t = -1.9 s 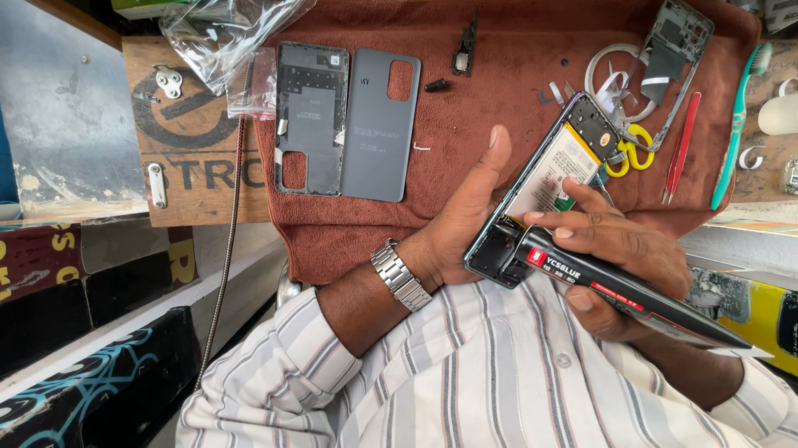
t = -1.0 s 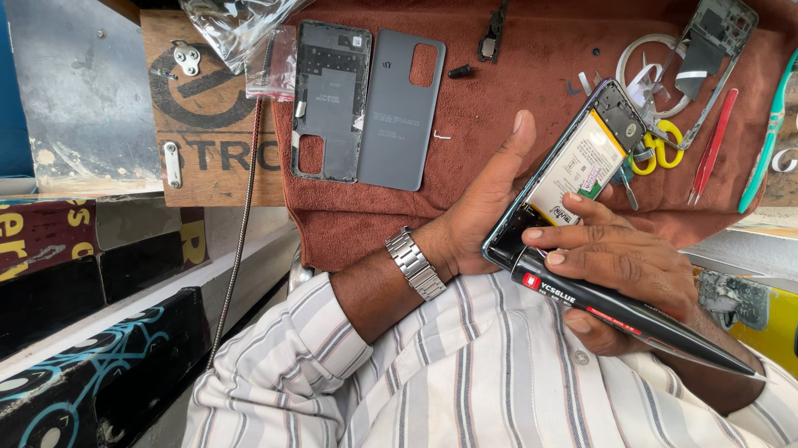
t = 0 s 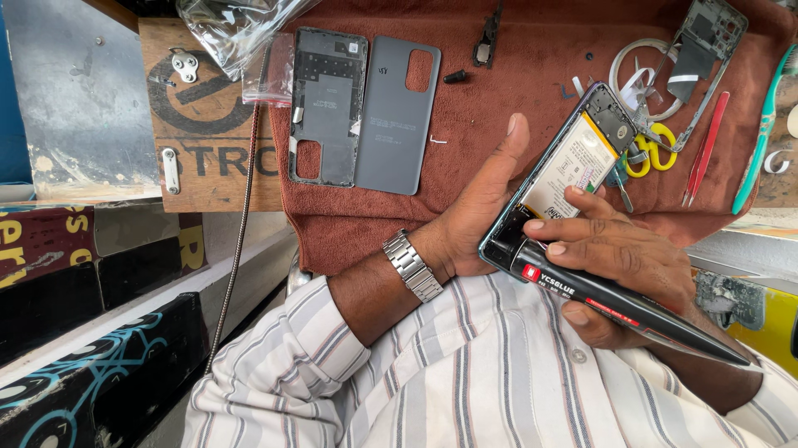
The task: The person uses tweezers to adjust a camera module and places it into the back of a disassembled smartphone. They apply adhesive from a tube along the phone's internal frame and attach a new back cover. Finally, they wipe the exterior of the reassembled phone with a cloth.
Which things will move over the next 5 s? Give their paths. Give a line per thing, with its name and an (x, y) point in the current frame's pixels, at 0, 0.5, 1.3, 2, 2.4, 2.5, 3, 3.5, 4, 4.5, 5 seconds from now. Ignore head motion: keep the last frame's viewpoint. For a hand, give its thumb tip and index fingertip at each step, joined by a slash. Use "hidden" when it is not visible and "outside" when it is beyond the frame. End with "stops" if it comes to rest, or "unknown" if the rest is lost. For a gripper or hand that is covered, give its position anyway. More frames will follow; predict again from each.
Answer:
opened smartphone: (561, 179) (567, 191) (585, 179) (587, 175) (578, 180) (579, 180) (578, 183) (576, 181) (577, 179) (572, 188) (571, 149)
black and red adhesive tube: (626, 307) (786, 149) (758, 148) (793, 187) (729, 197) (727, 195) (713, 198) (705, 205) (709, 197) (688, 212) (674, 221)
left hand: (506, 123)/(598, 173) (510, 126)/(599, 163) (437, 101)/(565, 104) (524, 228)/(582, 156) (528, 230)/(576, 163) (527, 230)/(575, 163) (524, 235)/(577, 157) (528, 232)/(582, 149) (528, 234)/(583, 149) (530, 227)/(581, 138) (530, 233)/(573, 137)
right hand: (566, 298)/(560, 244) (769, 175)/(770, 100) (776, 132)/(711, 119) (760, 177)/(743, 122) (667, 185)/(670, 128) (664, 183)/(667, 128) (652, 188)/(653, 134) (647, 196)/(642, 143) (650, 192)/(638, 139) (627, 207)/(624, 149) (608, 219)/(605, 161)

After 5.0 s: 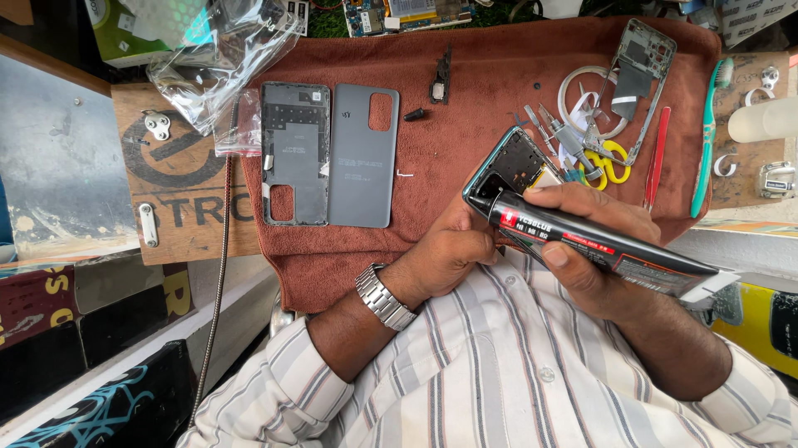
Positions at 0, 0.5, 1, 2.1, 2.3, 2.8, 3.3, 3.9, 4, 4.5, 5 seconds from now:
opened smartphone: (516, 179) (516, 178) (517, 215) (421, 124) (391, 119) (495, 173) (481, 182) stops
black and red adhesive tube: hidden hidden (614, 233) (748, 190) (758, 187) (630, 168) (477, 176) (350, 155) (347, 151) (406, 169) (430, 174)
small black tube cap: (415, 115) (415, 115) (415, 115) (415, 115) (415, 115) (415, 115) (429, 114) (448, 114) (471, 125) (493, 147) (495, 163)
left hand: (489, 259)/(519, 166) (488, 258)/(519, 163) (483, 260)/(517, 162) (364, 155)/(398, 97) (311, 122)/(366, 90) (433, 160)/(443, 152) (421, 144)/(429, 127) (449, 180)/(425, 166) (451, 188)/(430, 169) (457, 202)/(441, 173) (448, 201)/(431, 176)
right hand: (546, 246)/(542, 192) (548, 244)/(543, 190) (558, 232)/(555, 182) (715, 176)/(721, 157) (687, 192)/(715, 152) (543, 191)/(613, 148) (491, 130)/(519, 92) (451, 133)/(443, 106) (484, 136)/(476, 116) (506, 157)/(493, 139) (495, 171)/(497, 150)

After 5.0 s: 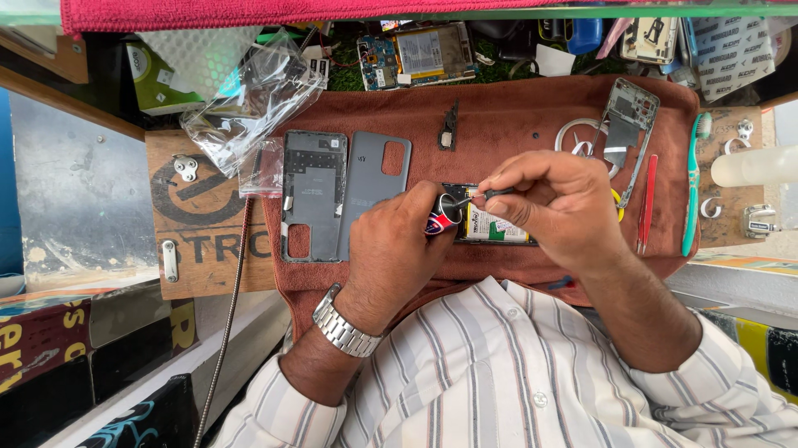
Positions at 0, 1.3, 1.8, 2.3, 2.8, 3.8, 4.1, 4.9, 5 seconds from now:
black and red adhesive tube: (444, 214) (496, 138) (592, 96) stops
small black tube cap: (496, 194) hidden (656, 112) stops
blue gradient back cover with plain grey inside: (375, 175) (375, 175) (383, 183) (453, 180) (394, 154) (652, 144) (643, 139) (474, 210) (472, 210)
left hand: (452, 226)/(436, 203) (441, 196)/(436, 152) (375, 170)/(341, 129) (425, 177)/(424, 161) (378, 162)/(371, 154) (423, 256)/(425, 144) (420, 241)/(419, 137) (407, 245)/(414, 159) (405, 241)/(414, 164)
right hand: (496, 199)/(498, 180) (549, 184)/(540, 212) (639, 148)/(612, 157) (488, 206)/(486, 194) (521, 143)/(538, 136) (707, 180)/(616, 182) (692, 192)/(607, 165) (498, 250)/(496, 208) (495, 249)/(492, 207)

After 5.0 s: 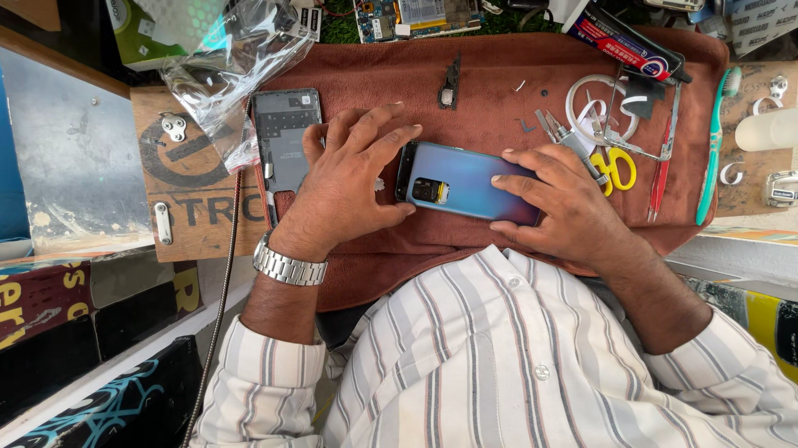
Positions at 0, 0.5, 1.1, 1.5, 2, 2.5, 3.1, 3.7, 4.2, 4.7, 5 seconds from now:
opened smartphone: (407, 172) (465, 183) (468, 184) (466, 183) (464, 186) (468, 184) (467, 183) (489, 171) (482, 185) (477, 190) (483, 187)
blue gradient back cover with plain grey inside: (475, 184) (467, 182) (469, 184) (467, 183) (465, 186) (468, 184) (467, 183) (489, 171) (482, 185) (477, 191) (483, 188)
left hand: (405, 217)/(416, 133) (401, 212)/(411, 141) (405, 212)/(411, 141) (413, 212)/(419, 146) (421, 210)/(431, 149) (436, 213)/(442, 151) (442, 214)/(449, 141) (424, 166)/(438, 143) (428, 187)/(426, 172) (451, 187)/(432, 174) (450, 183)/(445, 168)
right hand: (499, 229)/(498, 183) (491, 230)/(488, 184) (493, 230)/(486, 187) (490, 230)/(483, 186) (489, 230)/(482, 186) (488, 232)/(482, 188) (482, 225)/(486, 148) (493, 217)/(520, 150) (489, 226)/(508, 163) (495, 215)/(510, 170) (566, 195)/(544, 147)

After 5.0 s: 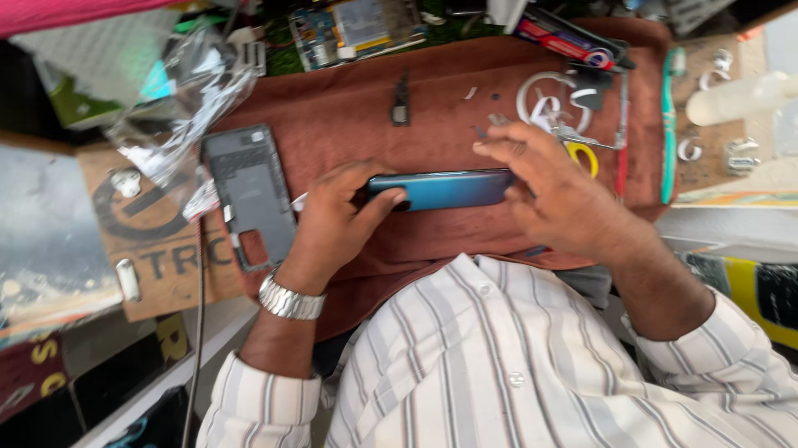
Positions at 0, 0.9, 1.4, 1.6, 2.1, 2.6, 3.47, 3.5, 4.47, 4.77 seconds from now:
opened smartphone: (443, 189) (447, 197) (434, 181) (453, 160) stops
blue gradient back cover with plain grey inside: (443, 190) (447, 198) (434, 181) (453, 160) stops
white wiping cloth: hidden hidden (573, 170) (520, 212) (482, 195) (471, 194) (470, 189) (471, 188) (438, 166) (465, 188)
translucent squeeze bottle: (741, 98) (741, 98) (741, 98) (741, 98) outside (632, 120) (646, 119) (643, 116) hidden hidden
left hand: (405, 193)/(397, 179) (406, 208)/(401, 193) (405, 190)/(382, 152) (489, 229)/(478, 172) (456, 181)/(457, 181) (447, 177)/(454, 181) (444, 172)/(450, 178) (444, 170)/(449, 178) (422, 158)/(422, 161) (470, 186)/(466, 181)
right hand: (521, 186)/(489, 144) (542, 161)/(535, 154) (571, 147)/(562, 138) (541, 195)/(533, 181) (763, 85)/outside (627, 127)/(595, 114) (611, 136)/(601, 113) (611, 137)/(599, 111) unknown

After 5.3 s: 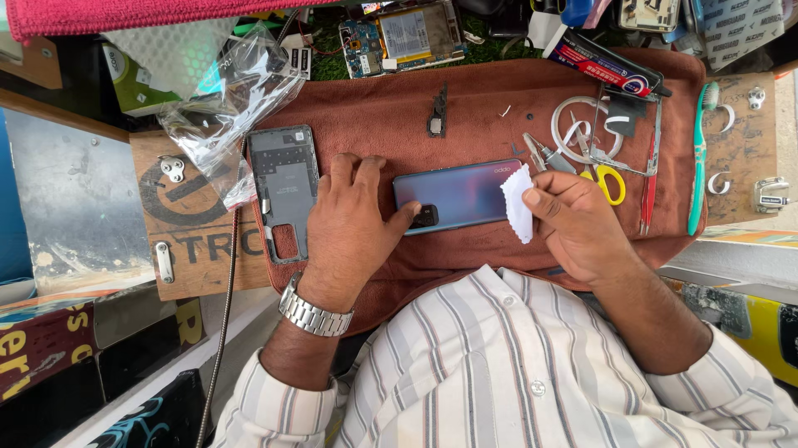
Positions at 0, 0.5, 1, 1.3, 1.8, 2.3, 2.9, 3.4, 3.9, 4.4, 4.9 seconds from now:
opened smartphone: (459, 197) (457, 201) (478, 224) (506, 278) (505, 289) (504, 291) (514, 290) (515, 290) (505, 291) (501, 286) (509, 284)
blue gradient back cover with plain grey inside: (459, 197) (457, 201) (478, 227) (506, 280) (505, 294) (504, 296) (514, 294) (515, 294) (505, 296) (501, 288) (509, 287)
white wiping cloth: (517, 203) (527, 195) (602, 219) (558, 245) (539, 263) (511, 237) (549, 251) (539, 249) (526, 240) (520, 239) (569, 186)
left hand: (415, 214)/(381, 161) (422, 236)/(398, 184) (451, 207)/(457, 194) (480, 248)/(482, 231) (499, 275)/(497, 249) (499, 280)/(494, 252) (503, 281)/(497, 249) (501, 279)/(495, 253) (496, 270)/(492, 241) (488, 261)/(484, 234) (497, 267)/(491, 240)
right hand: (532, 194)/(519, 195) (547, 191)/(532, 189) (621, 216)/(623, 224) (569, 248)/(572, 231) (527, 273)/(537, 252) (519, 244)/(530, 224) (538, 262)/(546, 245) (532, 258)/(537, 243) (521, 247)/(522, 236) (514, 245)/(514, 235) (578, 203)/(568, 185)

